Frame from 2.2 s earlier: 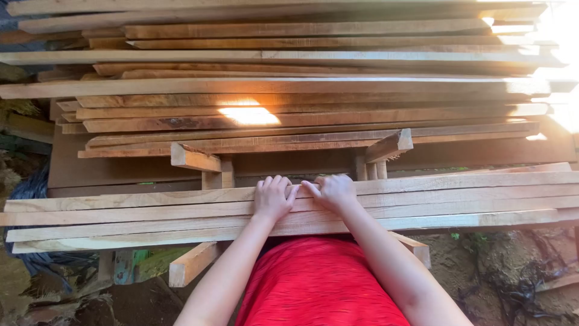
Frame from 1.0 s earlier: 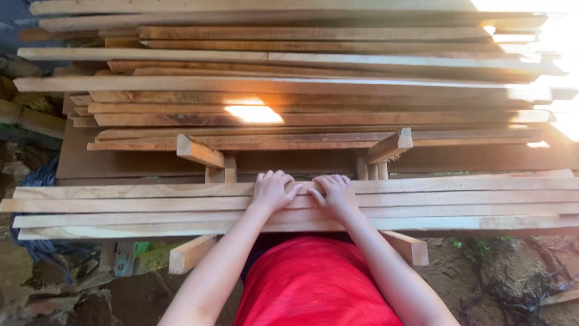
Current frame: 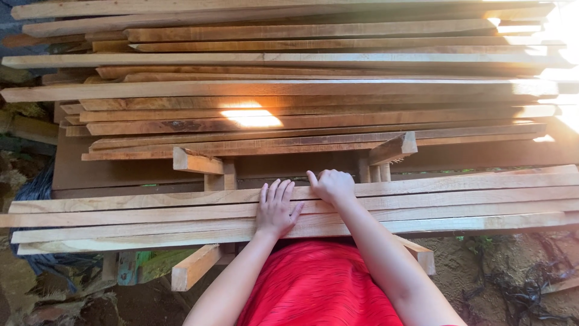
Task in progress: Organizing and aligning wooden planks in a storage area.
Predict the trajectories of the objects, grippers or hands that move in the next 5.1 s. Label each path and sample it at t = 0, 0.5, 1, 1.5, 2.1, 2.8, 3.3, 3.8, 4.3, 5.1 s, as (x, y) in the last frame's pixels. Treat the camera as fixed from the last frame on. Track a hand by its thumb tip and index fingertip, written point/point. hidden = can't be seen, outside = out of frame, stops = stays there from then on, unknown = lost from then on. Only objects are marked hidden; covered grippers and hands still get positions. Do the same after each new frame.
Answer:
bundle of long wooden planks: (295, 211) (295, 217) (294, 220) (305, 207) (290, 196) (254, 196) (240, 198) (250, 197) (272, 196) (283, 192)
left hand: (302, 203)/(291, 182) (281, 239)/(283, 231) (259, 230)/(262, 234) (258, 216)/(263, 217) (256, 210)/(263, 213) (137, 222)/(148, 236) (147, 225)/(170, 213) (147, 238)/(165, 231) (260, 251)/(265, 250) (248, 211)/(258, 212)
right hand: (308, 173)/(324, 184) (336, 221)/(337, 212) (357, 229)/(356, 231) (358, 213)/(343, 222) (293, 236)/(294, 229) (170, 208)/(166, 177) (145, 199)/(175, 174) (156, 201)/(152, 178) (293, 187)/(305, 166) (280, 178)/(295, 165)

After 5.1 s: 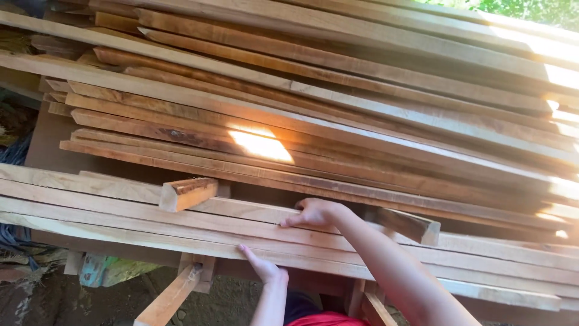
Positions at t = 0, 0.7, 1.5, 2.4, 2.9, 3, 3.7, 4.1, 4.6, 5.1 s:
bundle of long wooden planks: (280, 235) (285, 238) (286, 241) (310, 254) (321, 248) (327, 250) (407, 285) (448, 291) (444, 290) (454, 292)
left hand: (239, 249)/(248, 245) (238, 249)/(248, 240) (270, 257)/(277, 248) (296, 272)/(293, 272) (309, 275)/(331, 244) (314, 277)/(332, 242) (454, 302)/(427, 256) outside/(487, 265) (459, 303)/(483, 263) (473, 313)/(489, 264)
right hand: (283, 226)/(300, 206) (271, 228)/(292, 215) (300, 241)/(313, 206) (354, 281)/(357, 258) (408, 291)/(418, 253) (406, 294)/(415, 252) (519, 317)/(558, 302) outside outside (563, 315)/(555, 306)

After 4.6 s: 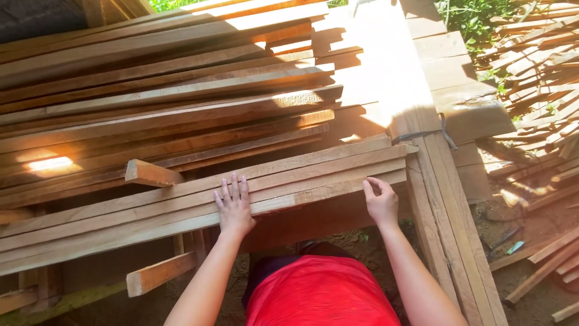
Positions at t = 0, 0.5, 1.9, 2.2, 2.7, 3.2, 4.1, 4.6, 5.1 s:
bundle of long wooden planks: (181, 210) (183, 208) (192, 203) (188, 206) (178, 206) (189, 202) (191, 201) stops
left hand: (253, 220)/(242, 178) (260, 223)/(244, 177) (264, 220)/(245, 174) (263, 218)/(245, 173) (263, 219)/(242, 176) (263, 222)/(247, 178) (269, 219)/(250, 175) (270, 216)/(252, 175) (267, 221)/(250, 179)
right hand: (366, 181)/(369, 178) (320, 189)/(327, 186) (356, 155)/(365, 155) (317, 172)/(325, 167) (383, 132)/(393, 134) (325, 147)/(331, 148) (409, 141)/(415, 145) (414, 133)/(417, 144) (387, 139)/(390, 146)

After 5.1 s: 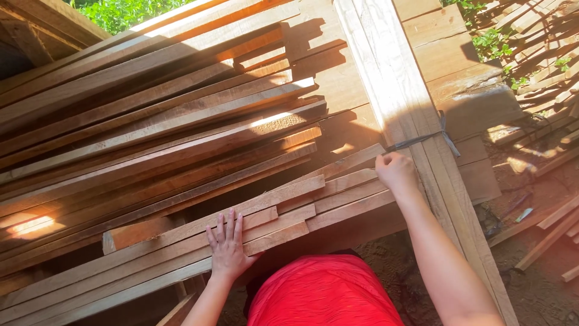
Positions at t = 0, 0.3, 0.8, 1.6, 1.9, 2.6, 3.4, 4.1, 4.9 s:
bundle of long wooden planks: (176, 252) (177, 249) (173, 253) (174, 257) (177, 256) (170, 261) (165, 269) stops
left hand: (261, 257)/(237, 216) (261, 254)/(238, 217) (262, 254)/(239, 216) (263, 255)/(237, 216) (262, 256)/(237, 216) (263, 261)/(237, 215) (263, 261)/(237, 215) (276, 237)/(236, 205) (274, 236)/(237, 203)
right hand: (380, 158)/(384, 162) (364, 141)/(370, 153) (345, 160)/(357, 155) (320, 184)/(325, 186) (341, 180)/(346, 174) (363, 182)/(382, 178) (337, 201)/(338, 198) (343, 207)/(337, 205) (359, 192)/(359, 185)

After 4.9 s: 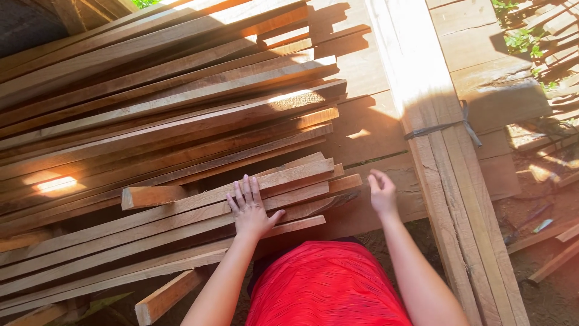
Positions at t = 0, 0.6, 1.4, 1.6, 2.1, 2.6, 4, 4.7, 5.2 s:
bundle of long wooden planks: (176, 234) (179, 236) (180, 234) (183, 235) (183, 229) (185, 225) (196, 217) (193, 229) (185, 234)
left hand: (283, 213)/(250, 177) (281, 182)/(260, 179) (279, 181)/(266, 179) (281, 181)/(266, 177) (279, 183)/(265, 177) (280, 182)/(266, 176) (300, 170)/(291, 161) (310, 198)/(298, 171) (310, 198)/(301, 167)
right hand: (371, 176)/(371, 170) (335, 173)/(335, 178) (347, 172)/(343, 176) (346, 173)/(341, 178) (314, 148)/(311, 155) (306, 165)/(314, 175) (337, 155)/(343, 160) (311, 174)/(315, 180) (329, 163)/(331, 164)

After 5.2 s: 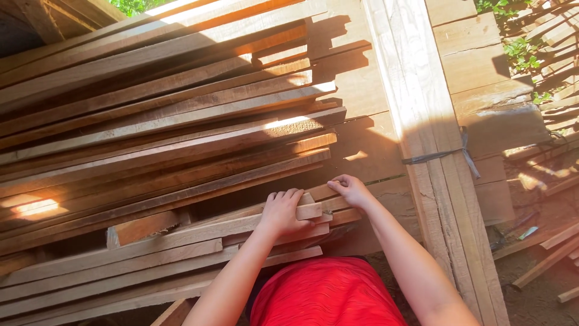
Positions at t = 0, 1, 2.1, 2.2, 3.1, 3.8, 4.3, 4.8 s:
left hand: (310, 224)/(300, 189) (322, 188)/(319, 186) (323, 189)/(316, 188) (324, 189)/(317, 187) (326, 196)/(313, 190) (328, 199)/(316, 185) stops
right hand: (329, 184)/(331, 183) (359, 159)/(342, 175) (348, 156)/(331, 180) (348, 159)/(332, 178) (369, 162)/(346, 177) (349, 172)/(342, 186) (370, 179)/(343, 190) (362, 181)/(336, 195)

